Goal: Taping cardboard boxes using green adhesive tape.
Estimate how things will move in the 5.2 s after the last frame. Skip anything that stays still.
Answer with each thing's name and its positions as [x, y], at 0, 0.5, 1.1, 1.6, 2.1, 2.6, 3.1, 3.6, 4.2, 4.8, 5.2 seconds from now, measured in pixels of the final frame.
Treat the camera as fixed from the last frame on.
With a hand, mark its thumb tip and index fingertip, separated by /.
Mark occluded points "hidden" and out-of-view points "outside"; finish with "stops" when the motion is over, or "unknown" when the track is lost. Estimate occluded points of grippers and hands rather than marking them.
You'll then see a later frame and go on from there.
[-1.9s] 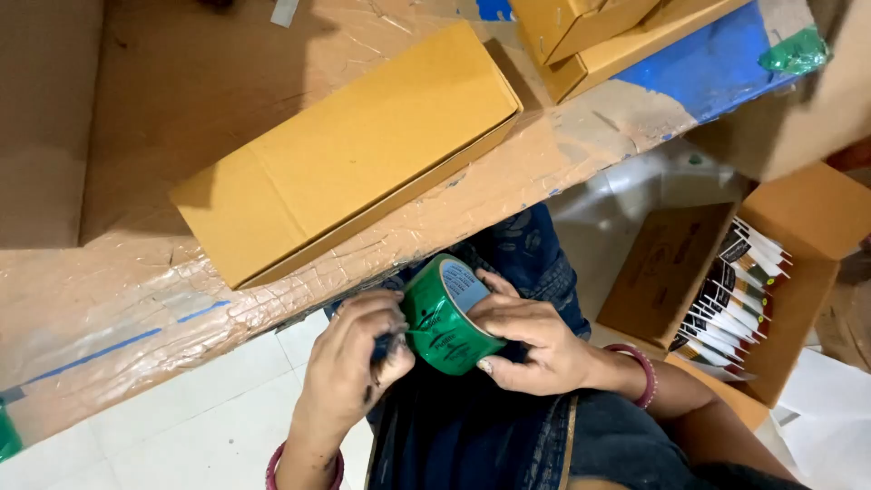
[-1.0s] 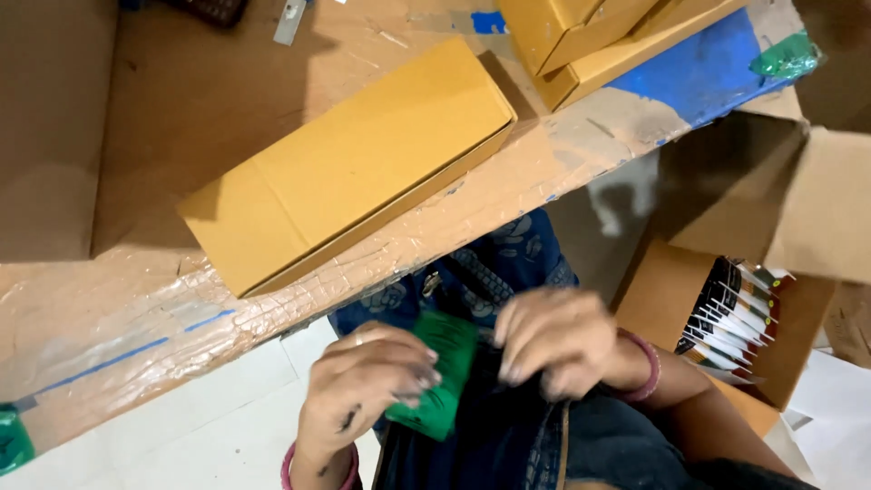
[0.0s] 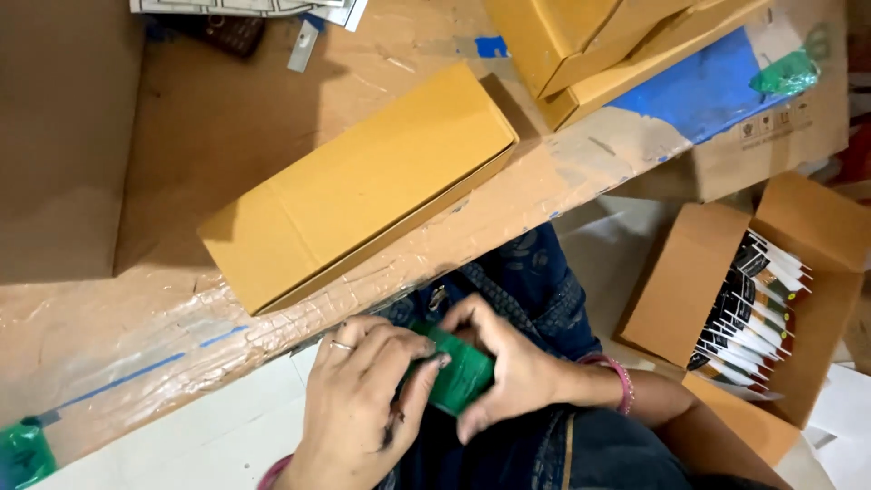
green tape roll: [456, 370] [433, 348] [428, 331] [436, 337] [436, 330] [442, 331] [434, 304] [468, 347] [442, 314] [442, 320] [449, 346]
long yellow cardboard box: [359, 186] [359, 186] [359, 186] [359, 186] [359, 186] [373, 205] [364, 245] [371, 229] [359, 209] [385, 215] [382, 229]
left hand: [429, 368]/[424, 350] [337, 199]/[327, 192] [350, 187]/[316, 115] [341, 190]/[301, 113] [330, 183]/[312, 123] [397, 316]/[383, 175] [343, 265]/[346, 207] [364, 275]/[297, 162] [348, 259]/[301, 211] [376, 310]/[316, 177] [372, 308]/[317, 180]
right hand: [469, 437]/[441, 330] [433, 419]/[434, 383] [427, 394]/[425, 354] [437, 398]/[436, 362] [437, 386]/[443, 350] [442, 389]/[440, 352] [454, 359]/[455, 322] [488, 392]/[482, 348] [459, 338]/[434, 311] [443, 347]/[425, 327] [449, 368]/[437, 349]

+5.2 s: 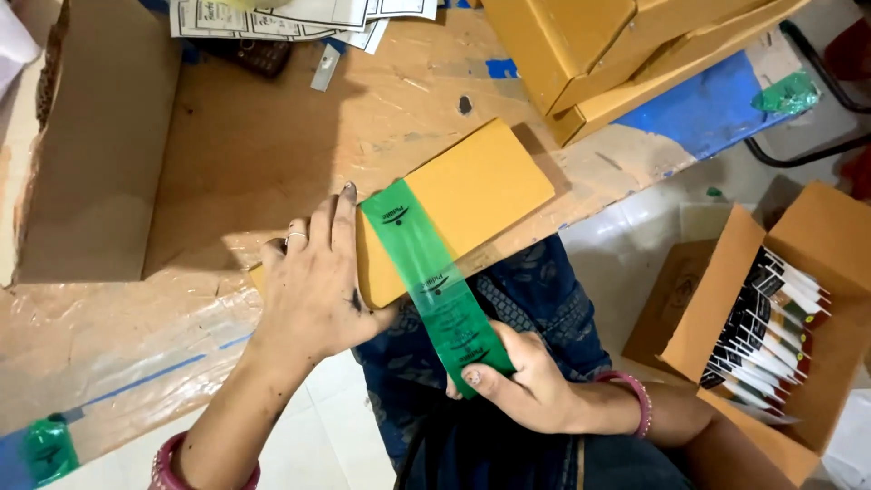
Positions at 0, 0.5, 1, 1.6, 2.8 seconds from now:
green tape roll: [468, 348] [458, 332] stops
left hand: [393, 310]/[343, 185] [395, 289]/[449, 248] [395, 327]/[383, 301] [441, 288]/[449, 283] [435, 271]/[443, 292]
right hand: [468, 370]/[456, 351] [482, 373]/[475, 332] [329, 54]/[320, 46] [349, 68]/[326, 28] [446, 228]/[404, 228]

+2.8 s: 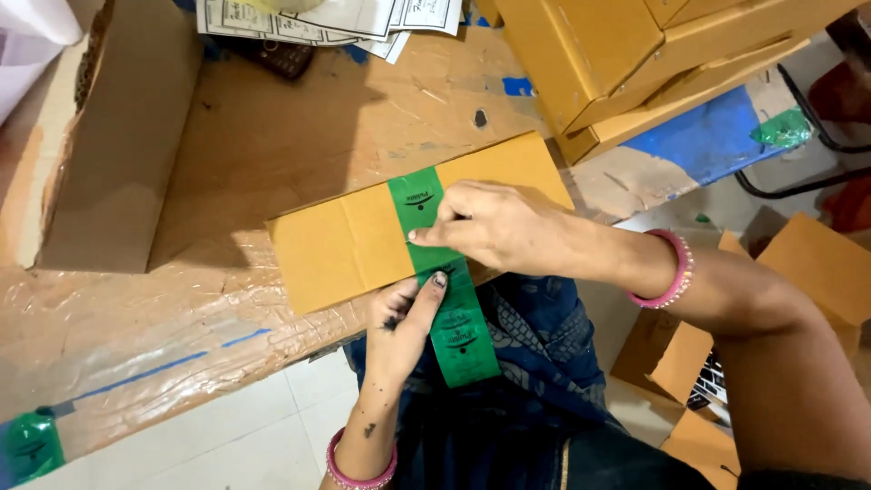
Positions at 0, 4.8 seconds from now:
long yellow cardboard box: [419, 223] outside
right hand: [455, 242]/[416, 240] outside

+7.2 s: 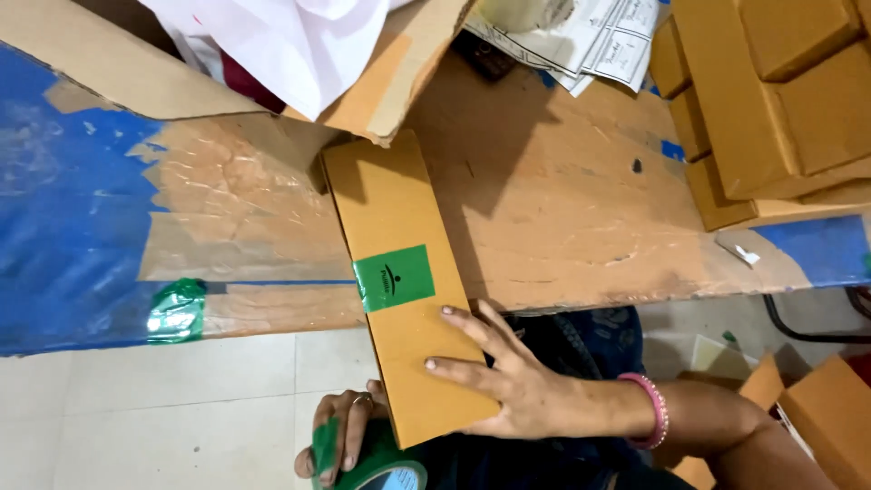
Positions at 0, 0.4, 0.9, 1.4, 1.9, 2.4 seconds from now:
green tape roll: [374, 465] [336, 422] [327, 433] [435, 387] [548, 348] [604, 371]
long yellow cardboard box: [408, 286] [298, 186] [208, 130] [232, 138] [232, 138] [204, 145]
left hand: [307, 461]/[329, 472] [256, 421]/[282, 424] [254, 430]/[274, 428] [435, 396]/[437, 376] [513, 343]/[515, 309] [279, 245]/[182, 212]
right hand: [461, 430]/[434, 364] [367, 317]/[330, 245] [232, 279]/[211, 193] [426, 327]/[400, 316] [551, 330]/[556, 317] [617, 359]/[625, 358]

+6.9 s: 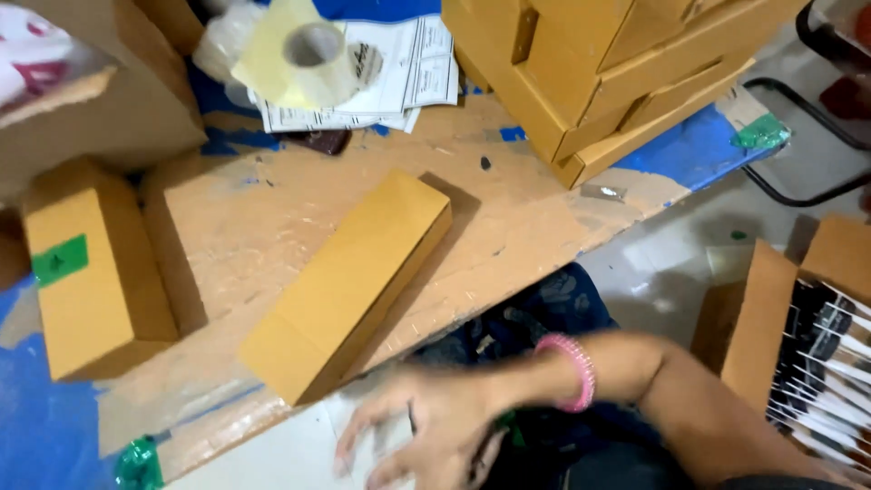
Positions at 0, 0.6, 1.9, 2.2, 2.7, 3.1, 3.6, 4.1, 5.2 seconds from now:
green tape roll: hidden [483, 405] [480, 385] [473, 389] [496, 400] [500, 400] [477, 429] [460, 433] [475, 413]
long yellow cardboard box: [348, 286] [399, 298] [454, 276] [423, 293] [417, 286] [424, 280] stops
right hand: [377, 463]/[346, 437] [485, 292]/[434, 210] [500, 295]/[551, 217] [492, 294]/[495, 244] [480, 296]/[491, 251] [539, 432]/[520, 391] outside/[470, 475] [465, 487]/[451, 462] [485, 475]/[471, 451]

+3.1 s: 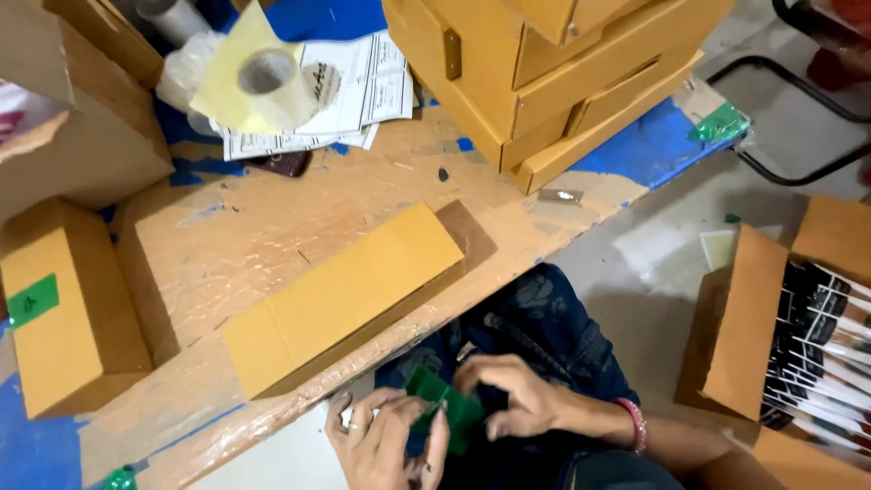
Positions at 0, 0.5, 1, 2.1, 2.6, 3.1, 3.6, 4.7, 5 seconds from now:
green tape roll: [445, 406] [420, 437] [405, 442] [423, 421] [425, 421] [431, 426] [404, 352] [374, 309] [410, 348]
long yellow cardboard box: [344, 299] [344, 299] [344, 299] [344, 299] [344, 299] [356, 301] [343, 291] [374, 295] [373, 290]
left hand: [436, 411]/[422, 409] [376, 379]/[362, 367] [322, 307]/[311, 300] [364, 305]/[346, 299] [345, 286]/[309, 272] [358, 361]/[363, 269] [317, 301]/[315, 277] [354, 328]/[313, 264] [377, 361]/[312, 269]
right hand: [484, 433]/[468, 395] outside/[419, 482] outside/[402, 471] [437, 480]/[425, 458] [438, 472]/[425, 453] [442, 470]/[429, 456] [415, 380]/[406, 365] [378, 340]/[375, 326] [409, 353]/[400, 351]

